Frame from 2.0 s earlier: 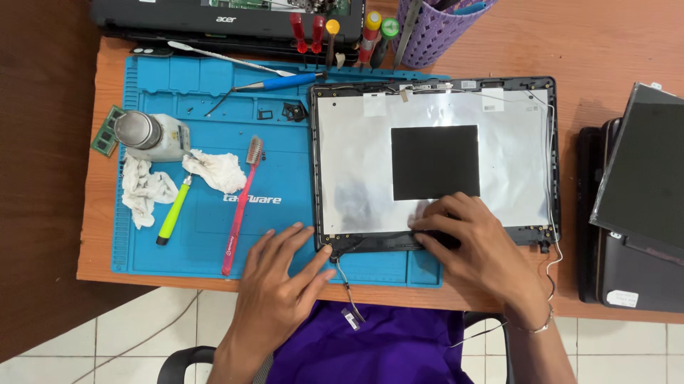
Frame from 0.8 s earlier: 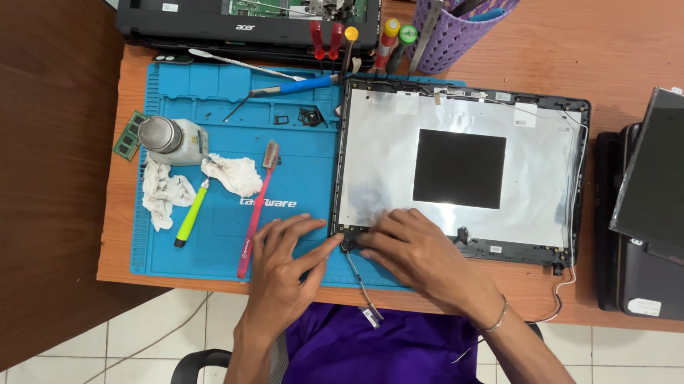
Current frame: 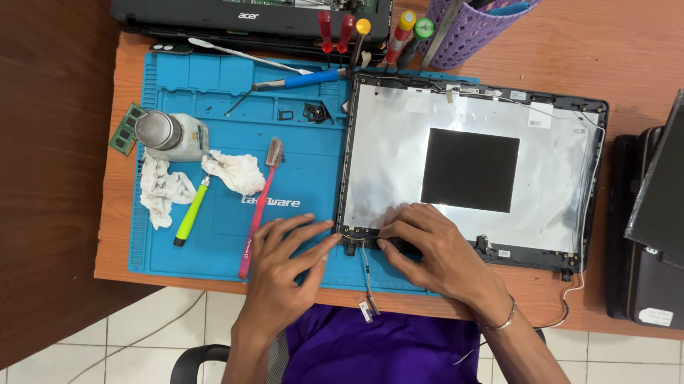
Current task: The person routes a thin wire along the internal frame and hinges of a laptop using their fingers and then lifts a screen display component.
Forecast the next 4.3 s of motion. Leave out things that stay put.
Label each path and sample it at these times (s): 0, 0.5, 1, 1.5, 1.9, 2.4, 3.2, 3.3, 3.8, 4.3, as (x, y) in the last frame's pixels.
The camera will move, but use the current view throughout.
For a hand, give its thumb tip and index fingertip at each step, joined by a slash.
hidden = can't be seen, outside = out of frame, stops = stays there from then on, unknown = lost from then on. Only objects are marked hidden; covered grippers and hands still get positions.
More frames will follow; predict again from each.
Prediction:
thin display cable with connector: (364, 247) (364, 243) (364, 232) (363, 233) (365, 237) (358, 244) (360, 240) stops
left hand: (322, 255)/(337, 239) (324, 257)/(338, 236) (330, 263)/(342, 238) (339, 267)/(343, 237) (341, 268)/(348, 235) (337, 262)/(344, 232) (331, 269)/(337, 239) (334, 271)/(342, 237) (327, 272)/(333, 240) (336, 270)/(339, 236)
right hand: (382, 248)/(384, 241) (381, 243)/(382, 234) (378, 228)/(379, 219) (370, 233)/(366, 219) (372, 241)/(371, 230) (367, 251)/(367, 243) (369, 245)/(369, 234) (370, 241)/(368, 230) (368, 235)/(367, 224) (368, 232)/(367, 225)

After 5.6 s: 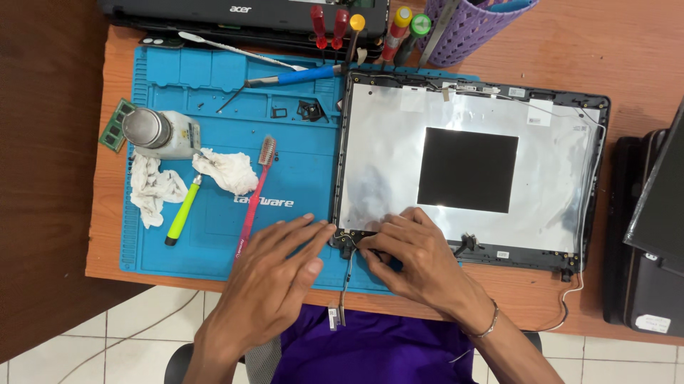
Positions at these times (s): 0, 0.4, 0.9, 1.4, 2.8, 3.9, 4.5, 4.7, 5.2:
left hand: (316, 258)/(328, 228) (337, 272)/(340, 237) (339, 276)/(333, 242) (355, 284)/(345, 280) (340, 270)/(337, 266) (357, 282)/(348, 275) (351, 268)/(345, 249) (346, 265)/(341, 248) (339, 268)/(345, 248)
right hand: (366, 257)/(364, 247) (366, 261)/(364, 250) (378, 266)/(375, 258) (377, 268)/(374, 255) (379, 264)/(359, 243) (375, 264)/(360, 246) (382, 259)/(375, 242) (385, 260)/(378, 241) (386, 253)/(380, 236)

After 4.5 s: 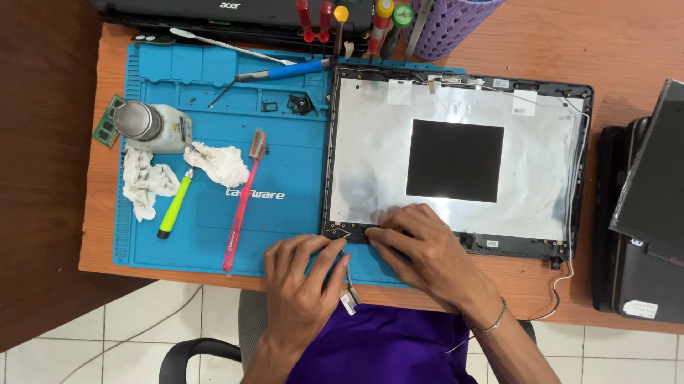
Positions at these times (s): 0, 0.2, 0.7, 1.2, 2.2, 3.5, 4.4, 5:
thin display cable with connector: (346, 236) (344, 236) (345, 236) (344, 237) (346, 247) (356, 236) (360, 232) (367, 236)
left hand: (347, 259)/(340, 240) (342, 256)/(337, 239) (335, 260)/(341, 239) (317, 245)/(326, 226) (320, 256)/(338, 234) (332, 273)/(345, 242) (335, 268)/(348, 230) (340, 269)/(356, 229)
right hand: (377, 250)/(370, 232) (380, 250)/(373, 232) (381, 243)/(375, 226) (382, 247)/(375, 231) (367, 274)/(370, 260) (385, 245)/(382, 228) (382, 236)/(384, 230) (405, 256)/(387, 231)

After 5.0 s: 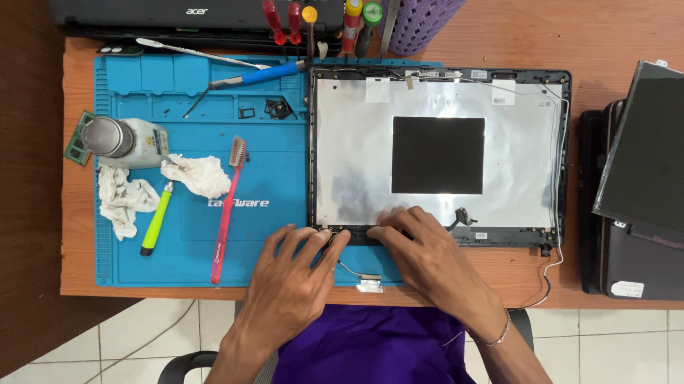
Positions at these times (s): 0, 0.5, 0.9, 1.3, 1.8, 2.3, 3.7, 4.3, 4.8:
thin display cable with connector: (355, 236) (354, 235) (351, 239) (350, 241) (354, 240) (357, 239) (373, 238) (376, 236) (391, 237)
left hand: (330, 271)/(343, 230) (325, 268)/(339, 228) (318, 269)/(332, 232) (313, 272)/(332, 234) (320, 273)/(338, 236) (334, 275)/(348, 235) (352, 280)/(358, 236) (357, 287)/(360, 236) (359, 290)/(368, 237)
right hand: (394, 253)/(375, 230) (406, 270)/(376, 229) (391, 285)/(368, 240) (397, 274)/(368, 242) (386, 258)/(370, 236) (386, 255)/(369, 234) (406, 248)/(396, 238) (400, 246)/(399, 234) (438, 240)/(428, 223)

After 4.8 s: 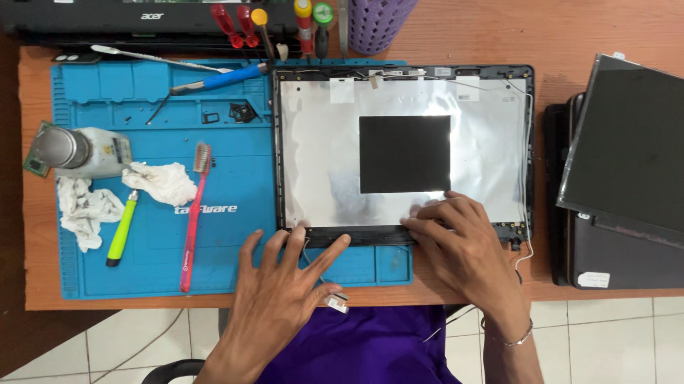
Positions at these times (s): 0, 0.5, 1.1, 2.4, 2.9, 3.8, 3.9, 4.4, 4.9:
thin display cable with connector: (369, 237) (387, 237) (397, 233) (400, 234) (380, 235) (370, 236) stops
left hand: (340, 292)/(345, 239) (355, 290)/(361, 239) (376, 289)/(373, 237) (380, 284)/(381, 232) (356, 282)/(358, 243) (339, 276)/(341, 242) (341, 278)/(343, 243) (349, 279)/(350, 241) (364, 292)/(361, 245)
right hand: (417, 238)/(405, 221) (434, 233)/(428, 218) (441, 242)/(440, 220) (419, 238)/(424, 214) (406, 240)/(402, 232) (411, 251)/(398, 240) (412, 251)/(396, 240) (412, 253)/(395, 240) (411, 247)/(397, 233)

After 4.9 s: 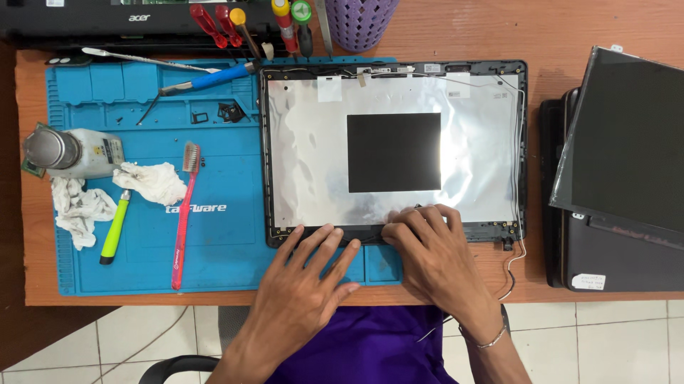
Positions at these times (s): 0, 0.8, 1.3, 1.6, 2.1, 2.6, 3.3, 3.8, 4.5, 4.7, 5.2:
laptop lid with silver foil lining: (394, 154) (394, 154) (394, 154) (394, 154) (394, 154) (394, 154) (394, 154) (394, 154) (396, 163) (378, 174) (372, 175)
thin display cable with connector: (368, 235) (366, 235) (389, 232) (404, 230) (425, 230) (436, 225) (437, 223) (353, 244) stops
left hand: (357, 289)/(355, 242) (345, 277)/(346, 239) (367, 280)/(369, 233) (376, 281)/(374, 233) (393, 274)/(397, 231) (407, 271)/(414, 229) (407, 270)/(416, 225) (373, 246)/(381, 212) (274, 200)/(260, 172) (251, 204)/(238, 178) (269, 181)/(259, 155)
right hand: (406, 245)/(391, 231) (402, 243)/(393, 228) (421, 244)/(410, 226) (441, 238)/(425, 217) (442, 230)/(435, 217) (444, 232)/(444, 211) (466, 210)/(487, 173) (479, 188)/(515, 144) (488, 192)/(525, 155) (485, 195)/(513, 161) (431, 160)/(439, 119)

